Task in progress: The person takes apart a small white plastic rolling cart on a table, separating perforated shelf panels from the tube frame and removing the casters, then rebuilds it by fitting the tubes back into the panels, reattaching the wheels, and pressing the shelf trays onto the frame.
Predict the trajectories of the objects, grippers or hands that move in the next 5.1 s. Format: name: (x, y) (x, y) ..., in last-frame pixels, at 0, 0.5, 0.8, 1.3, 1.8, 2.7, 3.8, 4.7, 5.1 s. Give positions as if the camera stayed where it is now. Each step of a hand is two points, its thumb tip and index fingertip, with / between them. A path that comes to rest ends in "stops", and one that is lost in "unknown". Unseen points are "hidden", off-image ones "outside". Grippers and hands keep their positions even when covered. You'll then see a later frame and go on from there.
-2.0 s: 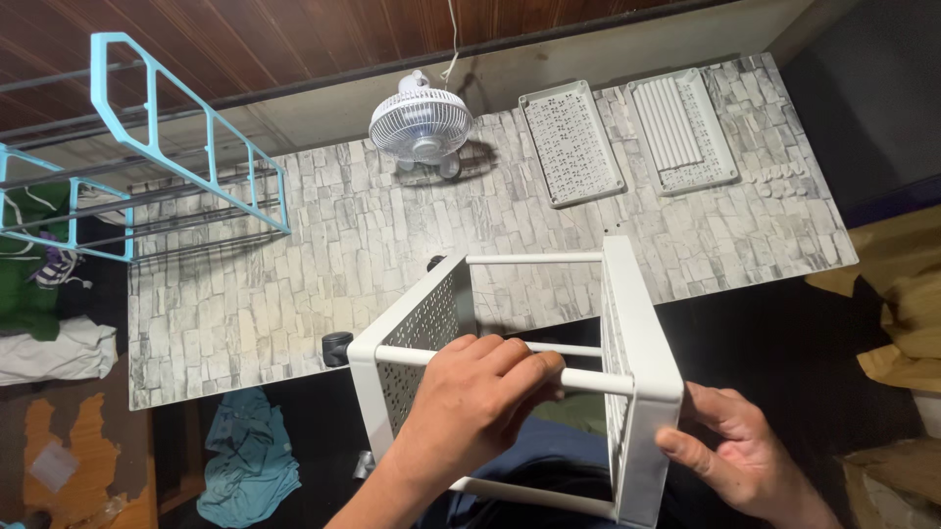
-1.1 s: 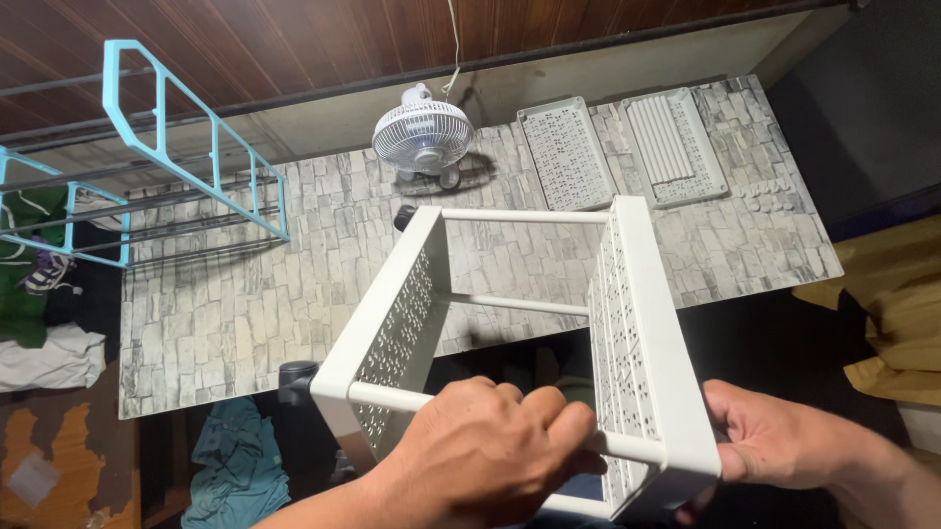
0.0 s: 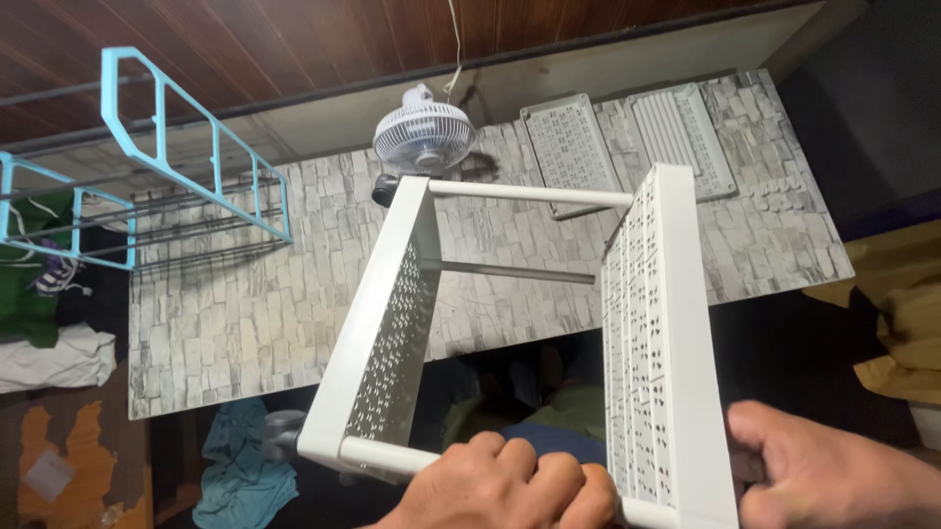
white plastic rolling cart: (522, 335) (553, 305) (555, 279) (536, 284) (548, 283) (559, 267) (603, 307) (621, 314) (599, 288)
left hand: (603, 504)/(559, 481) (585, 495)/(600, 467) (572, 445)/(601, 433) (599, 239)/(587, 151) (618, 322)/(642, 282) (646, 341)/(654, 309) (725, 411)/(654, 398) (720, 419)/(669, 408) (658, 261)/(668, 191)
right hand: (726, 501)/(675, 442) (742, 317)/(688, 311) (690, 348)/(672, 345) (672, 373)/(658, 346) (708, 375)/(702, 312) (775, 359)/(713, 339) (785, 424)/(786, 426) (768, 298)/(734, 313) (725, 313)/(718, 331)

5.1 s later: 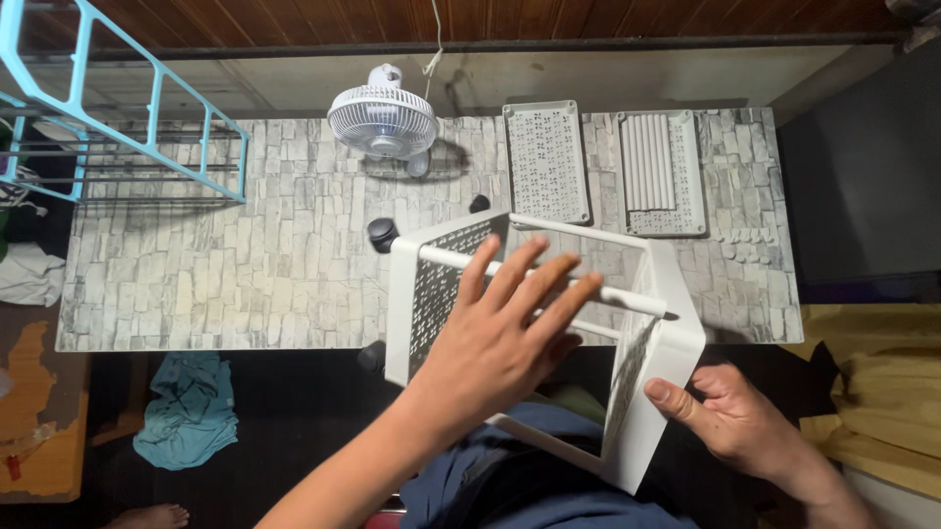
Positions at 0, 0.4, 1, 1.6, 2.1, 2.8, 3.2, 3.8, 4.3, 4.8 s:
white plastic rolling cart: (537, 335) (475, 336) (423, 311) (394, 294) (373, 300) (468, 358) (454, 304) (428, 264) (423, 281) (422, 269)
left hand: (575, 343)/(594, 275) (506, 333)/(510, 299) (391, 326)/(387, 301) (339, 362)/(314, 343) (319, 379)/(277, 362) (256, 226)/(284, 248) (286, 224)/(315, 209) (301, 250)/(285, 209) (321, 324)/(279, 263) (326, 320)/(287, 258)
right hand: (652, 392)/(644, 407) (584, 386)/(574, 404) (551, 355)/(519, 358) (432, 384)/(414, 380) (383, 390)/(376, 394) (552, 283)/(596, 242) (516, 270)/(534, 233) (484, 217)/(489, 197) (481, 298)/(507, 257) (478, 287)/(495, 251)

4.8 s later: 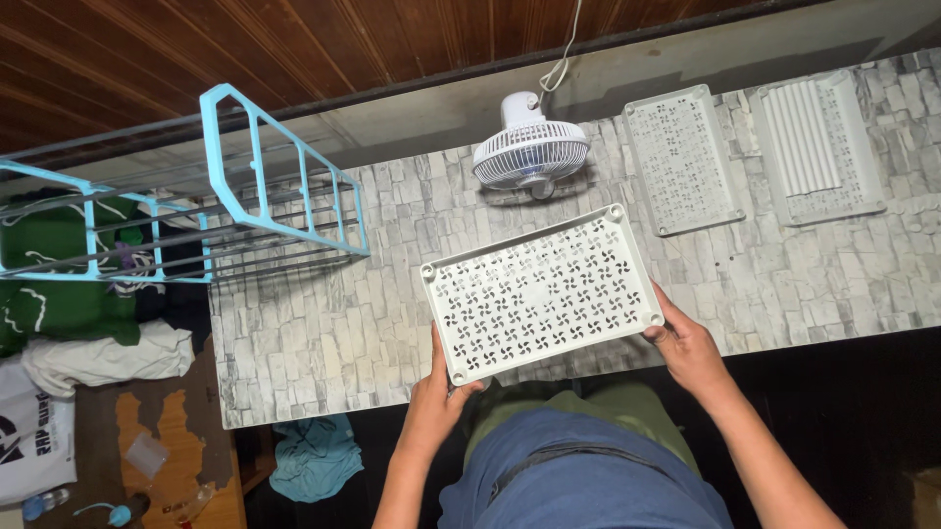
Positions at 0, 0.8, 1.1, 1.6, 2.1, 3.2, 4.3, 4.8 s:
white plastic rolling cart: (540, 297) (526, 272) (515, 274) stops
white plastic tube: hidden hidden hidden hidden hidden (855, 139) (855, 139) outside
left hand: (482, 382)/(432, 322) (475, 371)/(418, 343) (544, 420)/(495, 393) (632, 463)/(613, 415) (682, 441)/(686, 397) (816, 260)/(824, 232) (855, 190)/(880, 173) (882, 233)/(886, 225)
right hand: (643, 328)/(649, 282) (647, 345)/(665, 294) (692, 390)/(703, 341) (733, 420)/(739, 378) (777, 410)/(787, 380) (870, 268)/(866, 254) (827, 243)/(833, 238) (914, 273)/(929, 250)

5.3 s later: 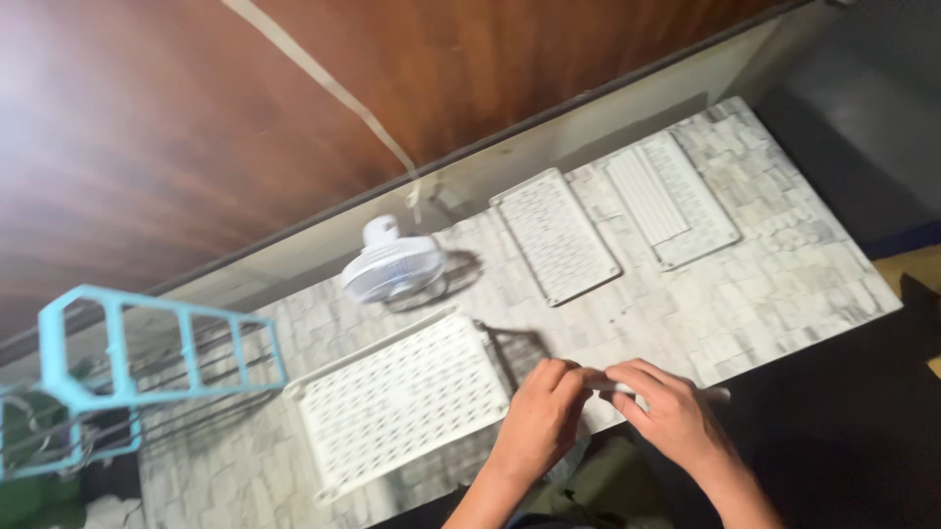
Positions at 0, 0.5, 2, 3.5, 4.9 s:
white plastic rolling cart: (404, 406) (404, 406) (332, 500) (350, 495) (462, 442)
white plastic tube: (654, 391) (513, 485) outside outside outside
left hand: (585, 395)/(598, 376) (428, 517)/(435, 484) outside outside outside/(366, 527)
right hand: (612, 393)/(608, 369) (474, 492)/(463, 463) outside outside outside

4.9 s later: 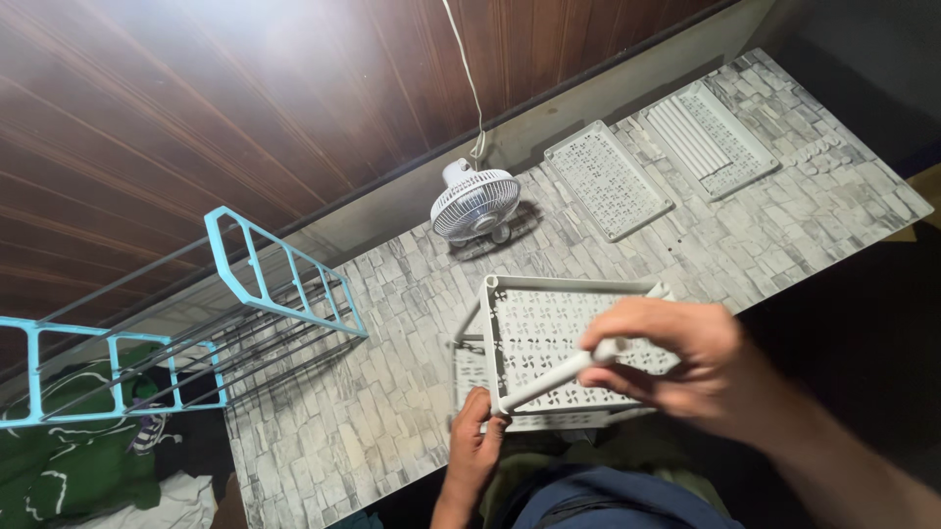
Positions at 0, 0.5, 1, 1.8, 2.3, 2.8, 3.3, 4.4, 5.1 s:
white plastic rolling cart: (559, 357) (566, 303) (541, 298) (533, 306) stops
white plastic tube: (559, 376) (499, 392) (513, 385) (507, 400) stops
white plastic tube: hidden hidden hidden (695, 147) (695, 147) (695, 147) (689, 151) (771, 121) (688, 228)
left hand: (507, 411)/(508, 408) (514, 397)/(511, 381) (510, 403)/(508, 390) (630, 387)/(628, 363) (716, 262)/(714, 241) (722, 210)/(724, 187) (724, 191)/(725, 173) (761, 166)/(756, 171) (618, 293)/(597, 264)
right hand: (594, 386)/(585, 343) (511, 408)/(484, 373) (537, 401)/(525, 365) (678, 318)/(674, 301) (771, 235)/(765, 227) (747, 203)/(745, 192) (726, 203)/(720, 194) (765, 159)/(771, 149) (688, 243)/(667, 222)

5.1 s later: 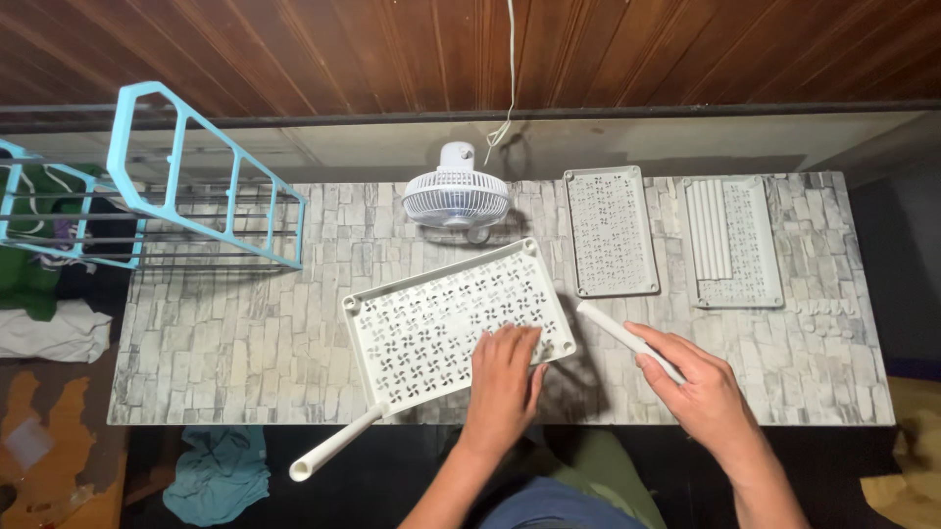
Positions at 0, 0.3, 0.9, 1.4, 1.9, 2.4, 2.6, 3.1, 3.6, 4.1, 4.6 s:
white plastic tube: (647, 350) (665, 391) (668, 374) (647, 343) (646, 339) (654, 337) (649, 338) (587, 366) (589, 359) (609, 352) (611, 325)
left hand: (543, 368)/(539, 329) (554, 378)/(545, 325) (569, 390)/(548, 331) (535, 367)/(556, 331) (536, 366)/(555, 329) (537, 369)/(561, 334) (537, 364)/(562, 333) (529, 362)/(558, 331) (531, 362)/(555, 332) (527, 373)/(556, 335) (365, 470)/(373, 456)
right hand: (641, 362)/(634, 327) (630, 388)/(616, 349) (640, 376)/(612, 342) (617, 355)/(621, 361) (589, 344)/(588, 340) (605, 350)/(611, 352) (591, 347)/(597, 351) (604, 384)/(606, 357) (589, 362)/(623, 357) (599, 356)/(615, 325) (585, 384)/(592, 370)

